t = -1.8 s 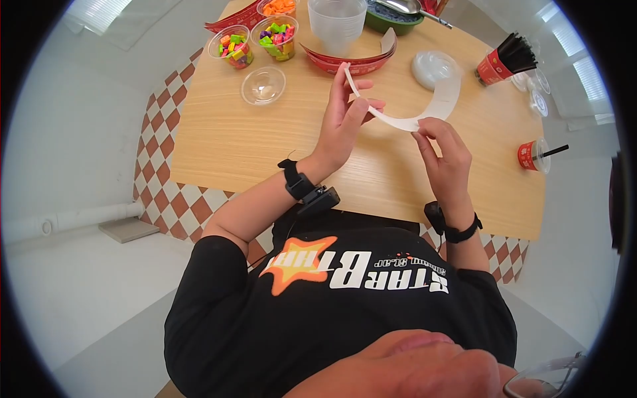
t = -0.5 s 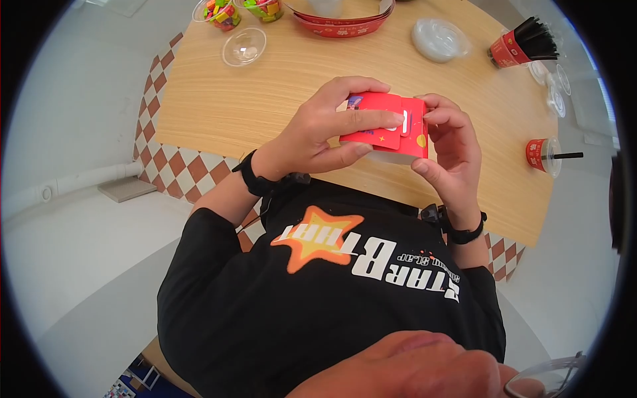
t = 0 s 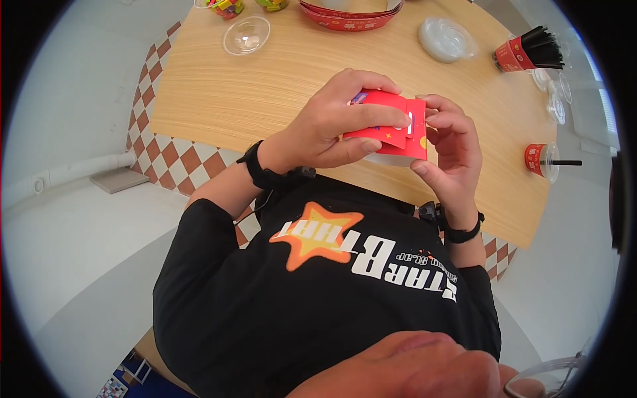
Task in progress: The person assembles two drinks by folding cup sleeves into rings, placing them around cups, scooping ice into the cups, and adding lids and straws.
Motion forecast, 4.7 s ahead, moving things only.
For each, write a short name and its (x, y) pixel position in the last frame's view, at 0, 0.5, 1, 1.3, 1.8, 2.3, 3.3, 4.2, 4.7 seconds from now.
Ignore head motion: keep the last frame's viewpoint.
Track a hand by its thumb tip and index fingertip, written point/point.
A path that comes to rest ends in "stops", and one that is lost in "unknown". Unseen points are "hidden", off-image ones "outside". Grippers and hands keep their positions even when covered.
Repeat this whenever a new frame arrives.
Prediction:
red paper cup sleeve: (390, 125) (393, 125) (397, 127) (396, 126) (381, 100) (382, 101) (364, 102) stops
clear plastic cup: hidden hidden hidden hidden hidden outside (390, 94) stops
left hand: (382, 152)/(402, 120) (398, 142)/(408, 115) (392, 106)/(390, 104) (394, 101)/(393, 100) (388, 73)/(380, 85) (386, 69)/(385, 82) (376, 60)/(398, 69) stops
right hand: (408, 166)/(429, 116) (406, 145)/(423, 107) (409, 112)/(418, 113) (401, 108)/(422, 114) outside outside (423, 88)/(420, 59) outside outside

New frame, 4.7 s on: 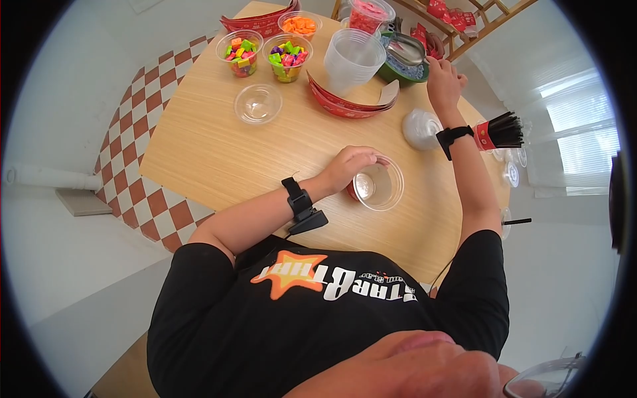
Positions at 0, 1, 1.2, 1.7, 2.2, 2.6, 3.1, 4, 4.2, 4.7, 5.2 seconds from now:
metal ice scoop: (408, 51) (406, 50) (406, 50) (407, 49) (421, 131) (431, 81) (411, 59) (416, 64) stops
clear plastic lid: (423, 128) (423, 128) (423, 128) (423, 128) (423, 128) (423, 128) (423, 128) (424, 127) (423, 126) (381, 179) (377, 184)
right hand: (431, 68)/(429, 59) (429, 66)/(428, 61) (426, 68)/(425, 62) (428, 69)/(426, 64) (460, 134)/(453, 126) (460, 106)/(455, 96) (433, 84)/(432, 75) (433, 145)/(437, 143) (437, 144)/(438, 139) (400, 175)/(399, 158) (367, 209)/(392, 161)

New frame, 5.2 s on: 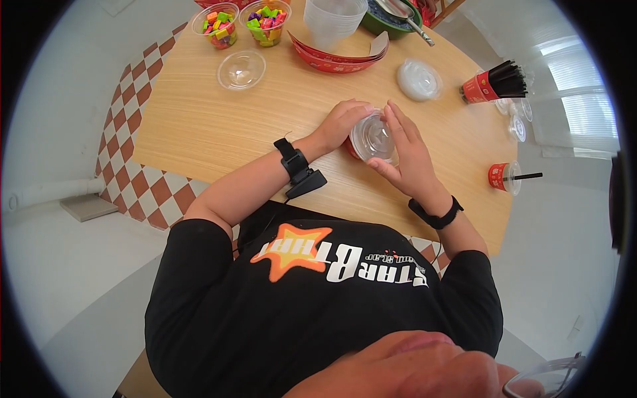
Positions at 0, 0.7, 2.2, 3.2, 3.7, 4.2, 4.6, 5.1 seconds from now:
red paper cup sleeve: (351, 148) (351, 142) (353, 149) (353, 154) (491, 208) (499, 211) (496, 209) (460, 201)
clear plastic cup: (370, 139) (377, 140) (377, 141) (373, 147) (505, 215) (514, 218) (512, 215) (486, 216)
clear plastic lid: (376, 137) (379, 139) (380, 139) (379, 144) (510, 216) (519, 219) (517, 217) (491, 217)
black straw: hidden hidden (417, 126) (397, 137) (522, 220) (530, 221) (527, 220) (502, 217)
right hand: (366, 162)/(388, 109) (413, 131)/(429, 91) (433, 133)/(431, 122) (369, 169)/(396, 124) (493, 209)/(515, 212) (506, 210)/(529, 224) (504, 210)/(520, 219) (469, 217)/(496, 208)

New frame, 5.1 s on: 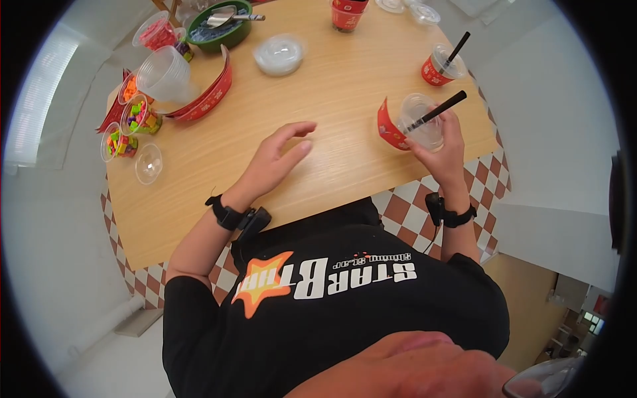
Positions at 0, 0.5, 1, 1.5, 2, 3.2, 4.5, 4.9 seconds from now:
red paper cup sleeve: (390, 129) (349, 137) (364, 191) (342, 190) (328, 182) (319, 181) (279, 166) (294, 149)
clear plastic cup: (418, 124) (374, 134) (259, 133) (259, 133) (259, 133) (259, 133) (274, 101) (279, 141)
clear plastic lid: (424, 121) (380, 131) (247, 123) (247, 123) (247, 123) (247, 123) (260, 88) (276, 125)
black straw: (437, 111) (386, 119) (242, 123) (242, 123) (242, 123) (242, 123) (252, 80) (275, 99)
left hand: (305, 145)/(310, 125) (349, 156)/(329, 118) (339, 191)/(334, 151) (306, 194)/(307, 145) (310, 212)/(327, 176) (306, 168)/(309, 158) (260, 157)/(265, 167) (270, 127)/(286, 140)
right hand: (413, 137)/(436, 106) (377, 166)/(415, 111) (375, 203)/(389, 178) (376, 173)/(387, 140) (344, 202)/(345, 174) (323, 171)/(327, 155) (260, 106)/(266, 75) (290, 146)/(286, 98)

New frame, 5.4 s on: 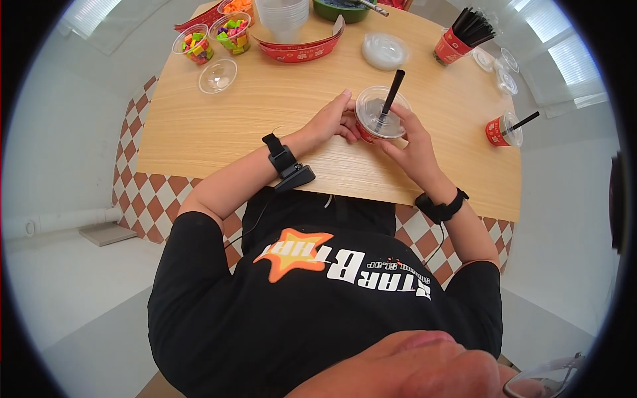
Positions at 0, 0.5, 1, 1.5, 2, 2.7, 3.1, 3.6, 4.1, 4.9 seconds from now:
red paper cup sleeve: (366, 131) (485, 141) (510, 166) (516, 168) (513, 162) (508, 150) stops
clear plastic cup: (378, 116) (501, 143) (519, 166) (524, 166) (521, 160) (519, 148) stops
clear plastic lid: (383, 111) (508, 143) (525, 166) (529, 165) (528, 161) (524, 146) stops
black straw: (391, 98) (524, 144) (539, 163) (538, 162) (546, 160) (535, 143) stops
cup with red sleeve, lid and straw: (504, 130) (504, 130) (504, 130) (510, 120) stops
red paper cup sleeve: hidden hidden hidden hidden hidden (297, 49) (297, 49) (289, 50) (374, 86) (371, 104)
left hand: (347, 89)/(369, 114) (356, 104)/(367, 114) (360, 112)/(368, 116) (359, 111)/(368, 115) (361, 114)/(370, 117) (359, 112)/(367, 116) (339, 89)/(342, 107) (330, 82)/(341, 87) (321, 74)/(329, 61) (353, 112)/(368, 92)
right hand: (379, 142)/(389, 104) (487, 154)/(515, 145) (513, 167)/(536, 170) (484, 131)/(502, 121) (506, 157)/(530, 151) (480, 118)/(489, 106) (319, 56)/(319, 45) (310, 45)/(309, 41) (381, 87)/(388, 67) (377, 118)/(388, 95)

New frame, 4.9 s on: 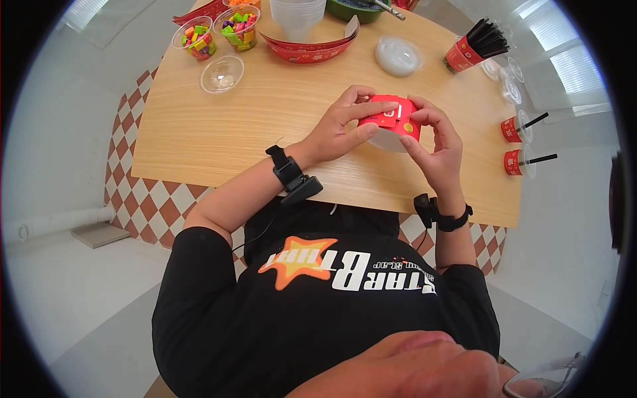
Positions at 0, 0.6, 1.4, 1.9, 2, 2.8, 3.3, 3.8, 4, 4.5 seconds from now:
metal ice scoop: (383, 6) (383, 6) (383, 6) (383, 6) (383, 6) (383, 6) (383, 6) (383, 6) (383, 6) outside
red paper cup sleeve: (392, 119) (382, 120) (375, 132) (371, 134) (371, 129) (373, 116) (361, 119) (355, 127) stops
clear plastic cup: hidden hidden hidden hidden hidden (289, 5) (373, 92) (366, 109) stops
left hand: (378, 130)/(393, 108) (374, 132)/(389, 115) (369, 118)/(371, 115) (362, 112)/(367, 115) (359, 108)/(365, 112) (353, 103)/(364, 105) (319, 75)/(359, 81) (342, 84)/(363, 84) (345, 85)/(366, 85) (347, 87)/(367, 87)
right hand: (401, 137)/(414, 113) (393, 136)/(403, 114) (387, 119)/(390, 119) (374, 117)/(385, 113) (372, 106)/(380, 99) outside (401, 110)/(400, 103) (394, 106)/(397, 80) (393, 36)/(402, 15) (390, 5)/(390, 2)

